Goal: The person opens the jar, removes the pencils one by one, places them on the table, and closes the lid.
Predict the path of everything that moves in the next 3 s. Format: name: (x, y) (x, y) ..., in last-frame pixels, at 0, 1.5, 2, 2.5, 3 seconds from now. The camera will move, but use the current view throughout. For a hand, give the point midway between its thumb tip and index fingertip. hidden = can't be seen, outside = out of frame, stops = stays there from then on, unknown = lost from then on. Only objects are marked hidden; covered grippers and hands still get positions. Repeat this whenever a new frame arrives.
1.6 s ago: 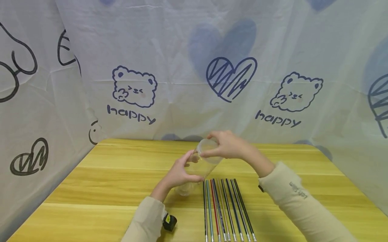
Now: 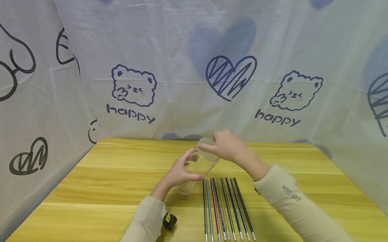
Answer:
translucent round jar lid: (209, 149) (207, 148) (207, 148) (203, 146) (200, 143)

